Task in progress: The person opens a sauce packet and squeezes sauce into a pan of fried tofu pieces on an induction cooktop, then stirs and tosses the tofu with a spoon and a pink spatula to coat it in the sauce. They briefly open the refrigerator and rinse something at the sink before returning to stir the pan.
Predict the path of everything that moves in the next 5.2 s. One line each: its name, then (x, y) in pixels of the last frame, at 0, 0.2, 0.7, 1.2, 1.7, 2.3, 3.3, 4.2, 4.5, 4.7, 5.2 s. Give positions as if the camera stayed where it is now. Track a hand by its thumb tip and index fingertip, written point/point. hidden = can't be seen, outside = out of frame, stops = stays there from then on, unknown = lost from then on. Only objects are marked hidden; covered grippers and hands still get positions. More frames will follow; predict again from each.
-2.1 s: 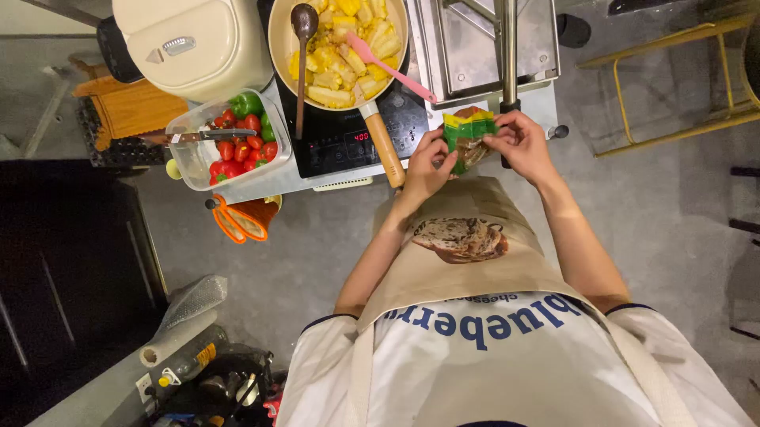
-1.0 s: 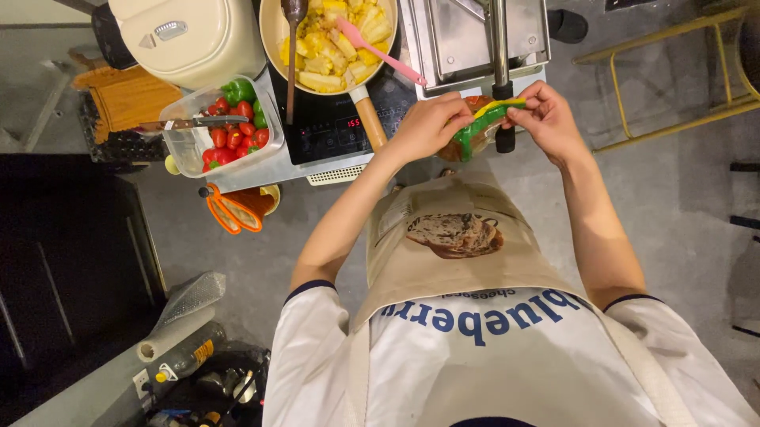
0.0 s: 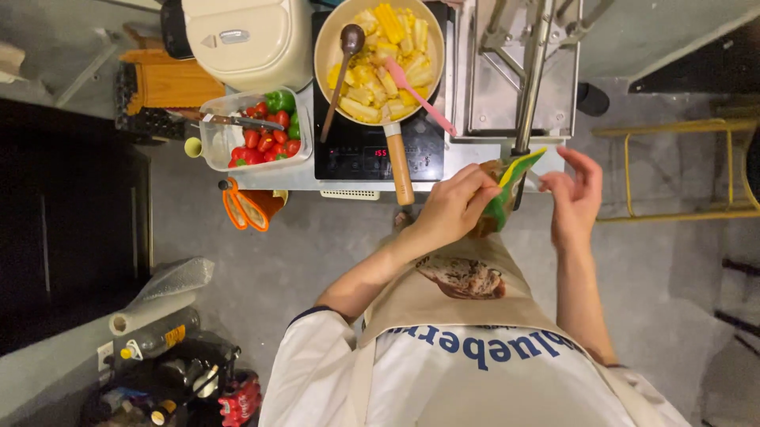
green and yellow seasoning packet: (499, 193) (505, 142) (445, 31) (443, 26) (443, 21) (432, 23) (419, 15) (427, 16) (429, 15) (430, 13) (424, 11)
left hand: (496, 190)/(491, 188) (503, 130)/(498, 127) outside outside (376, 2)/(370, 6) (369, 13)/(361, 12) (357, 9)/(350, 7) (371, 27)/(371, 27) (367, 32)/(363, 19) (366, 35)/(361, 20) (361, 36)/(357, 20)
right hand: (539, 183)/(552, 164) (533, 176)/(487, 149) (492, 80)/(448, 41) (455, 77)/(470, 52) (450, 69)/(478, 36) (435, 64)/(473, 19) (422, 56)/(461, 8) (425, 53)/(464, 4) (433, 54)/(476, 6) (436, 51)/(473, 5) (430, 47)/outside

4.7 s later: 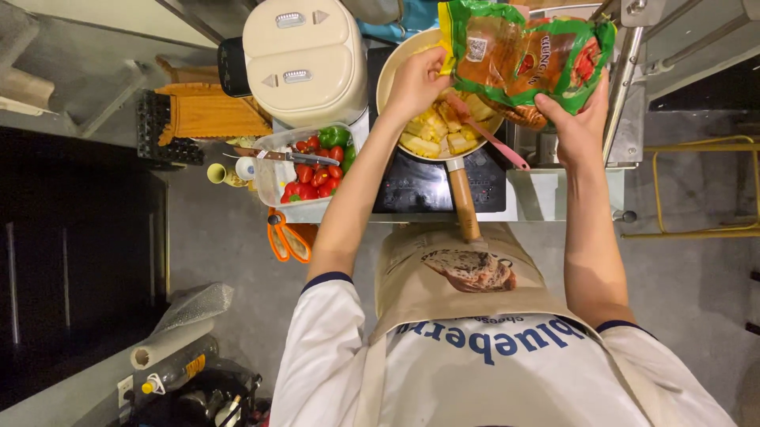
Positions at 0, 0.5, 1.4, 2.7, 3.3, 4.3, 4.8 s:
green and yellow seasoning packet: (526, 62) (520, 60) (514, 58) (489, 92) (495, 92) (493, 119) (500, 122)
left hand: (449, 80)/(445, 66) (443, 81)/(439, 66) (440, 81)/(432, 74) (453, 29)/(438, 32) (451, 26)/(444, 33) (448, 60)/(450, 55) (445, 67)/(471, 33)
right hand: (534, 100)/(577, 56) (530, 96)/(577, 49) (521, 97)/(558, 55) (521, 102)/(490, 101) (526, 110)/(497, 108) (516, 135)/(481, 146) (525, 145)/(485, 152)

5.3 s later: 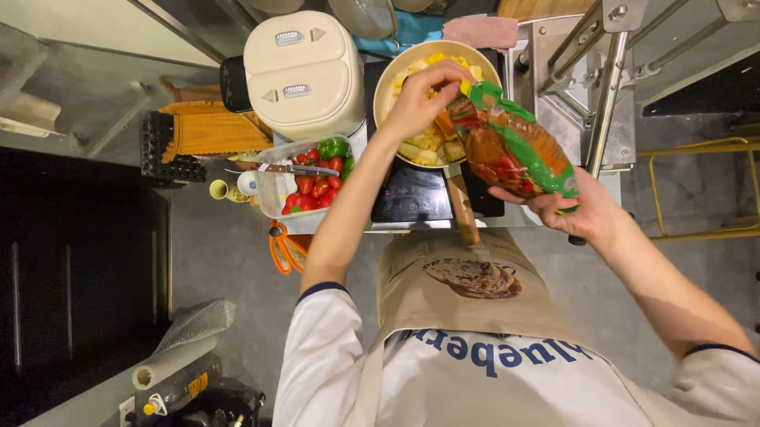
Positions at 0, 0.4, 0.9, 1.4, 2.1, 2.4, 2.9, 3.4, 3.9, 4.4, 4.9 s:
green and yellow seasoning packet: (508, 144) (541, 142) (532, 127) (534, 115) (552, 122) (553, 124) (521, 134) (438, 168) (410, 258) (341, 314) (495, 270)
left hand: (457, 87)/(467, 83) (479, 87)/(488, 84) (449, 75)/(452, 78) (441, 76)/(449, 76) (449, 109)/(453, 103) (450, 108)/(454, 104) (451, 121)/(449, 74) (369, 149)/(367, 132) (377, 294)/(356, 263) (299, 348)/(288, 346) (468, 291)/(480, 287)
right hand: (542, 162)/(501, 169) (652, 134)/(563, 145) (546, 154)/(562, 138) (582, 109)/(593, 86) (593, 140)/(609, 107) (595, 142)/(611, 112) (570, 124)/(583, 106) (466, 166)/(481, 149) (433, 224)/(422, 212) (361, 285)/(350, 273) (513, 274)/(522, 250)

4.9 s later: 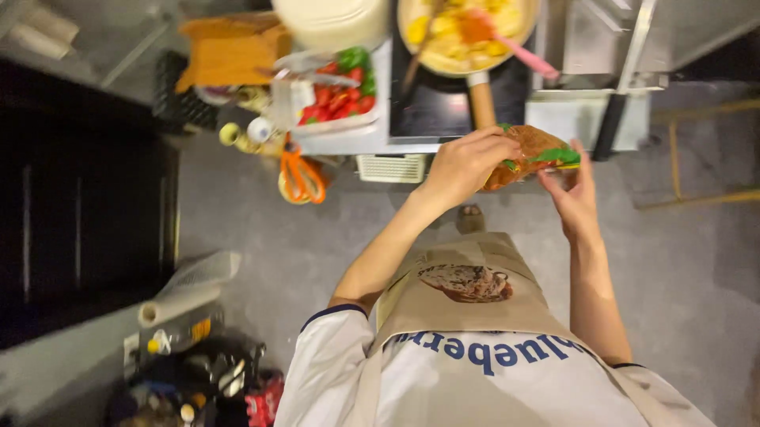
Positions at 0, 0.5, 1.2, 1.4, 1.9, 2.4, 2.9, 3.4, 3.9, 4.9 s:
green and yellow seasoning packet: (525, 157) (579, 127) (560, 120) (562, 116) (567, 107) (583, 103) (624, 84) (675, 71) (680, 86) (648, 95)
left hand: (499, 159)/(513, 151) (584, 113)/(587, 104) (527, 111)/(521, 96) (542, 118)/(526, 108) (552, 100)/(542, 75) (549, 108)/(570, 86) (587, 76)/(584, 65) (616, 69)/(638, 54) (627, 86)/(636, 71) (598, 70)/(610, 45)
right hand: (539, 174)/(549, 153) (579, 124)/(589, 102) (589, 100)/(585, 92) (598, 98)/(596, 92) (589, 94)/(587, 85) (611, 84)/(612, 79) (670, 61)/(671, 55) (724, 50)/(726, 44) (723, 61)/(731, 59) (682, 67)/(689, 61)

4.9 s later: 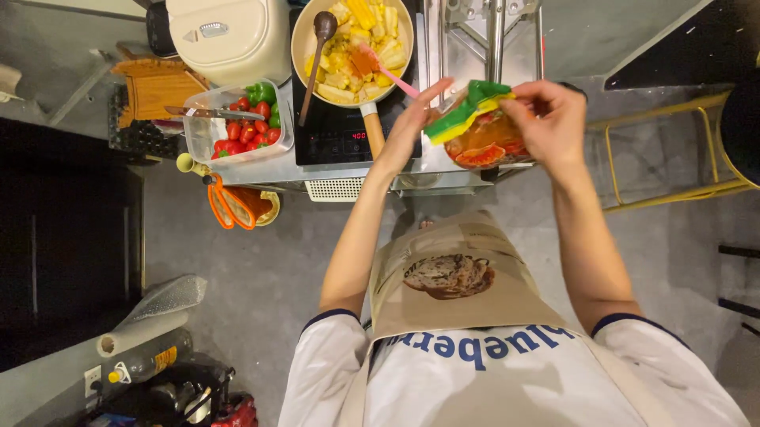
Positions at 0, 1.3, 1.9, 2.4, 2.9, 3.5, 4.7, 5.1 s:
green and yellow seasoning packet: (481, 127) (441, 138) (434, 135) (438, 130) (439, 127) (436, 127) (453, 128) (442, 135)
left hand: (427, 107)/(445, 82) (412, 126)/(420, 115) (396, 120)/(407, 107) (398, 115)/(402, 105) (407, 124)/(406, 116) (418, 125)/(410, 106) (435, 121)/(425, 112) (439, 127)/(434, 107)
right hand: (505, 101)/(511, 95) (446, 111)/(447, 108) (448, 115)/(454, 112) (457, 111)/(462, 107) (454, 105)/(458, 102) (450, 110)/(453, 108) (436, 131)/(435, 121) (447, 135)/(460, 123)

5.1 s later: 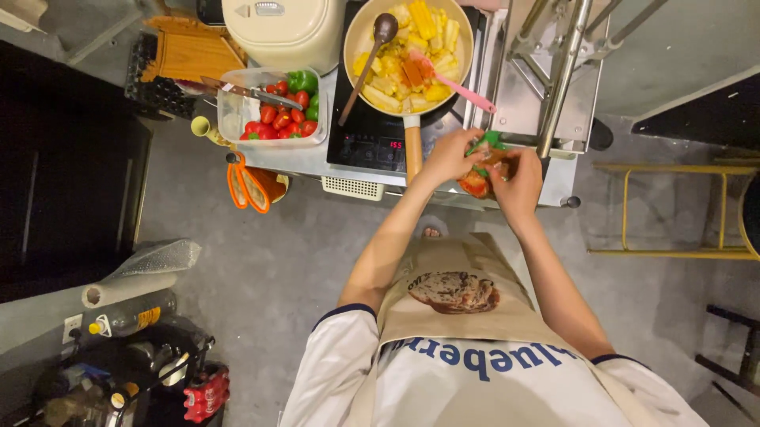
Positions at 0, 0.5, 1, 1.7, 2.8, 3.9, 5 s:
green and yellow seasoning packet: (486, 165) (469, 205) (185, 250) outside hidden hidden hidden
left hand: (483, 156)/(483, 134) (439, 207)/(452, 190) (144, 253)/(133, 240) outside (60, 410)/(63, 415) (53, 391)/(55, 392) outside
right hand: (492, 166)/(509, 158) (472, 211)/(493, 162) (214, 259)/(201, 215) (19, 319)/(33, 324) (88, 396)/(85, 397) (103, 391)/(96, 393) outside

